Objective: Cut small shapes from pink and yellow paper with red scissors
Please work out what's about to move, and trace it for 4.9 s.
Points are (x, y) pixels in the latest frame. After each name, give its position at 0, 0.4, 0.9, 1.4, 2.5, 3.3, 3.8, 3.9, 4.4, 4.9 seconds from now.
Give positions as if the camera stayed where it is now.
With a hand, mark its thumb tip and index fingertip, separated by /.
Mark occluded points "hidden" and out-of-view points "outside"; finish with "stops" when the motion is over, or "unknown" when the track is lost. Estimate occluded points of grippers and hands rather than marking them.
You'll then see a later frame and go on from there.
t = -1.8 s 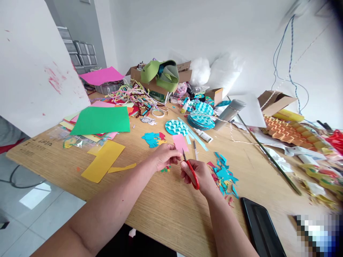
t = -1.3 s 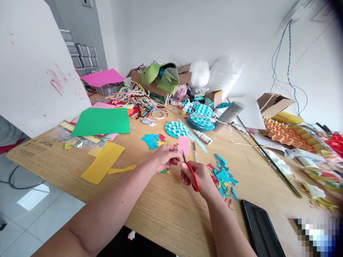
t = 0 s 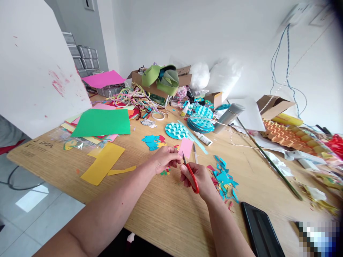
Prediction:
pink paper rectangle: (186, 148) (187, 149) (189, 149) (191, 151) (192, 152) (194, 154) (196, 155) (195, 159) (195, 162) (196, 162)

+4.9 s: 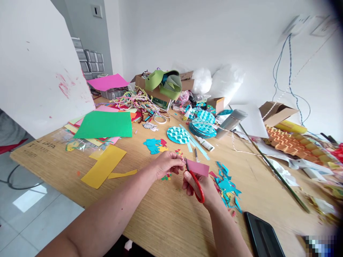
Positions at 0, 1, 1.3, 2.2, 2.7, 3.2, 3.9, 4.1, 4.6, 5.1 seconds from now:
red-handled scissors: (195, 181) (195, 180) (195, 180) (195, 180) (196, 180) (201, 174) (202, 174) (202, 174) (203, 173) (190, 179)
pink paper rectangle: (198, 168) (197, 171) (197, 171) (197, 171) (184, 172) hidden hidden hidden hidden hidden
tiny pink paper cutout: hidden hidden hidden hidden (184, 161) (186, 170) (186, 170) (186, 169) (186, 169) (181, 156)
left hand: (187, 164)/(183, 165) (187, 164)/(184, 165) (188, 163)/(185, 163) (187, 163)/(184, 163) (187, 163)/(184, 163) (189, 173)/(186, 175) (190, 173)/(186, 176) (189, 174)/(186, 176) (191, 170)/(187, 171) (186, 154)/(181, 155)
right hand: (180, 174)/(186, 185) (182, 172)/(186, 183) (182, 172)/(185, 184) (182, 173)/(185, 182) (182, 173)/(185, 186) (186, 170)/(190, 171) (187, 169)/(191, 172) (186, 170)/(190, 172) (190, 166)/(191, 171) (178, 170)/(182, 182)

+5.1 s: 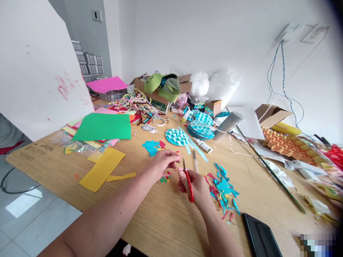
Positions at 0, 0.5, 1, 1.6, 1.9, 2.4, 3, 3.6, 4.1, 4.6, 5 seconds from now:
left hand: (184, 156)/(180, 157) (186, 160)/(182, 161) (185, 162)/(182, 162) stops

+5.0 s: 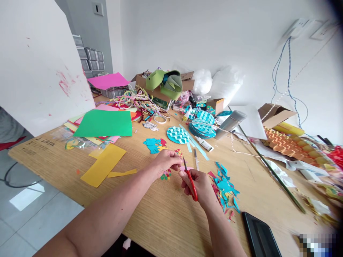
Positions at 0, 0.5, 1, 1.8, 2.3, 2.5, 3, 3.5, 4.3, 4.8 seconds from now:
red-handled scissors: (190, 179) (190, 179) (190, 180) (198, 173) (202, 172) (203, 172) (199, 170) (191, 177) (190, 177) (205, 172)
left hand: (184, 161)/(181, 162) (184, 162)/(182, 162) (184, 162)/(182, 161) (176, 164)/(174, 165) (164, 173)/(161, 174) (165, 171)/(160, 171) (165, 163)/(165, 163) (170, 148)/(170, 147) (173, 150)/(172, 146) (188, 163)/(190, 162)
right hand: (176, 172)/(183, 183) (177, 171)/(183, 183) (176, 172)/(184, 184) (186, 165)/(191, 179) (191, 163)/(193, 176) (192, 163)/(194, 175) (192, 166)/(194, 168) (190, 174)/(187, 172) (186, 171)/(186, 171) (192, 166)/(192, 165)

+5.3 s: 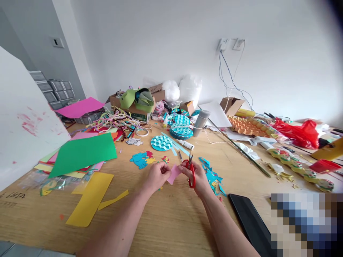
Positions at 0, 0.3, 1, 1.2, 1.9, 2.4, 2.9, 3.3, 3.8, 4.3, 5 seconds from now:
red-handled scissors: (190, 171) (190, 171) (194, 171) (194, 168) (189, 170) (199, 168) (198, 165) (192, 171) (187, 172) (180, 180) (180, 180)
pink paper rectangle: (174, 174) (174, 175) (164, 164) (168, 172) (172, 168) (183, 160) (181, 160) (172, 162) (168, 167) (161, 162) (164, 165)
left hand: (171, 172)/(170, 173) (172, 172)/(170, 172) (163, 162)/(162, 161) (166, 167)/(168, 164) (171, 164)/(167, 163) unknown
right hand: (179, 167)/(182, 167) (178, 167)/(183, 168) (186, 168)/(192, 172) (183, 163)/(186, 165) (177, 169)/(183, 168) (189, 163)/(193, 163) (187, 163)/(189, 165) (180, 167)/(184, 166) (176, 169)/(179, 169) (168, 176)/(175, 183) (168, 176)/(173, 185)

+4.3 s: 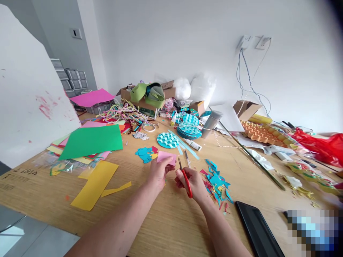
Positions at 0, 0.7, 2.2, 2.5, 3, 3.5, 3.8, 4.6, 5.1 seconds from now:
left hand: (174, 157)/(172, 156) (177, 161)/(176, 160) (178, 163)/(176, 162) (178, 163)/(176, 163) (178, 164)/(177, 164) (178, 164)/(176, 164) (178, 163)/(176, 164) (178, 163)/(176, 164) (175, 160)/(174, 164)

